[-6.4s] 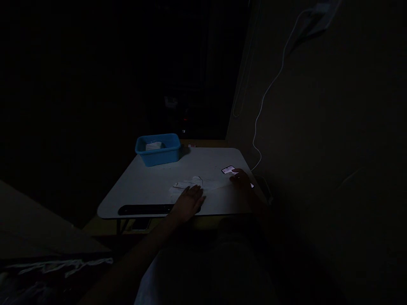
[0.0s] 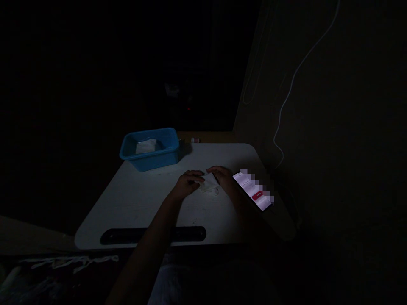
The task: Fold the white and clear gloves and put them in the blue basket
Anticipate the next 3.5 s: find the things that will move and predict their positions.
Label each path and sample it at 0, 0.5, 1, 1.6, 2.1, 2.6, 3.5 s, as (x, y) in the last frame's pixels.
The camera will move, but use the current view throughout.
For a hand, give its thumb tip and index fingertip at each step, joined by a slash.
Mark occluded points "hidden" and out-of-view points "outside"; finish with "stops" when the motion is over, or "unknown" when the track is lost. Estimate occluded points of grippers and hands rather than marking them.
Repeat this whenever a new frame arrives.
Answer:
left hand: (198, 184)/(204, 182) (195, 183)/(202, 183) (197, 180)/(201, 183) (203, 183)/(205, 175) (201, 187)/(202, 175) (201, 187)/(202, 175) (203, 186)/(196, 168)
right hand: (216, 172)/(207, 172) (216, 175)/(208, 171) (202, 183)/(200, 173) (197, 193)/(203, 172) unknown

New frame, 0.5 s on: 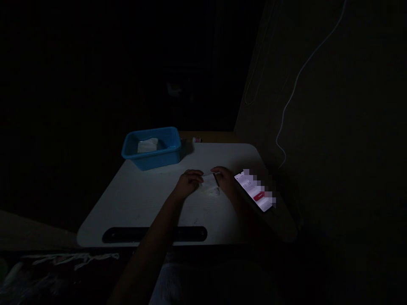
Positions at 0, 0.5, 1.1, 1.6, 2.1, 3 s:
left hand: (196, 183)/(203, 183) (198, 180)/(202, 183) (204, 183)/(207, 175) (202, 187)/(204, 175) (202, 187)/(204, 175) (205, 186)/(197, 168)
right hand: (217, 175)/(210, 171) (203, 183)/(201, 173) (198, 193)/(204, 172) unknown

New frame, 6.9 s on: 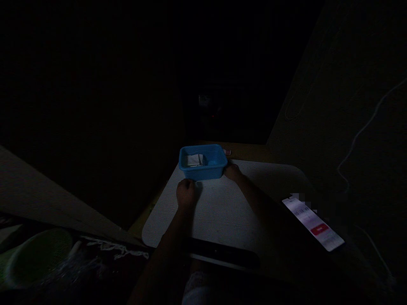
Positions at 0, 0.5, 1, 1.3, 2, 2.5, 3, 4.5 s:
clear plastic glove: hidden hidden (228, 160) (234, 169) (239, 188) (241, 193) (239, 189) (248, 190)
left hand: (192, 182)/(195, 182) (192, 182)/(194, 183) (191, 182)/(193, 183) (192, 181)/(194, 182) (238, 187)/(233, 193) (236, 186)/(230, 195) (229, 183)/(227, 186) (240, 191)/(235, 193)
right hand: (222, 169)/(220, 163) (231, 169)/(230, 170) (225, 166)/(225, 164) (236, 175)/(234, 176) (242, 193)/(241, 192) (246, 189)/(246, 194) unknown

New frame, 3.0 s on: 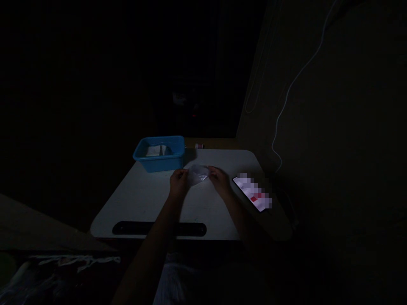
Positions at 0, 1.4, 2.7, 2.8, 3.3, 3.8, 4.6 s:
clear plastic glove: (198, 175) (205, 174) (205, 178) (205, 179) (206, 177) (206, 178) (206, 174)
left hand: (188, 170)/(188, 173) (197, 176)/(195, 179) (200, 184)/(202, 177) (202, 186)/(203, 176) (207, 187)/(197, 172) (208, 187)/(196, 168) (199, 184)/(192, 174)

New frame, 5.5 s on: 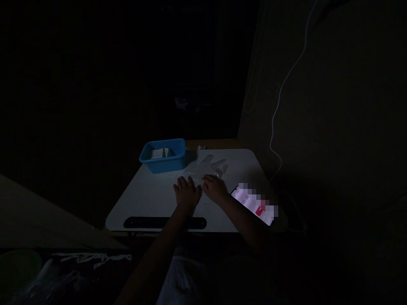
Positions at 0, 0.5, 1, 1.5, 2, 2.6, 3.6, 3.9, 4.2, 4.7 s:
clear plastic glove: (205, 170) (206, 173) (203, 185) (208, 184) (208, 186) (207, 188) (207, 186) (206, 186) (208, 187) (213, 187)
smartphone with lit screen: (254, 204) (255, 204) (252, 190) stops
left hand: (199, 186)/(189, 177) (201, 186)/(188, 178) (211, 199)/(202, 201) (198, 190)/(198, 181) (196, 182)/(197, 175) (197, 182)/(196, 175) (198, 186)/(197, 176) (197, 184)/(197, 175) (202, 181)/(206, 172) (210, 187)/(213, 183)
right hand: (205, 184)/(200, 180) (231, 200)/(233, 184) (235, 186)/(240, 175) (223, 188)/(218, 184) (225, 180)/(221, 175) (223, 180)/(223, 166) (218, 184)/(213, 178) (217, 186)/(213, 188) (216, 186)/(212, 188) (223, 183)/(216, 179)

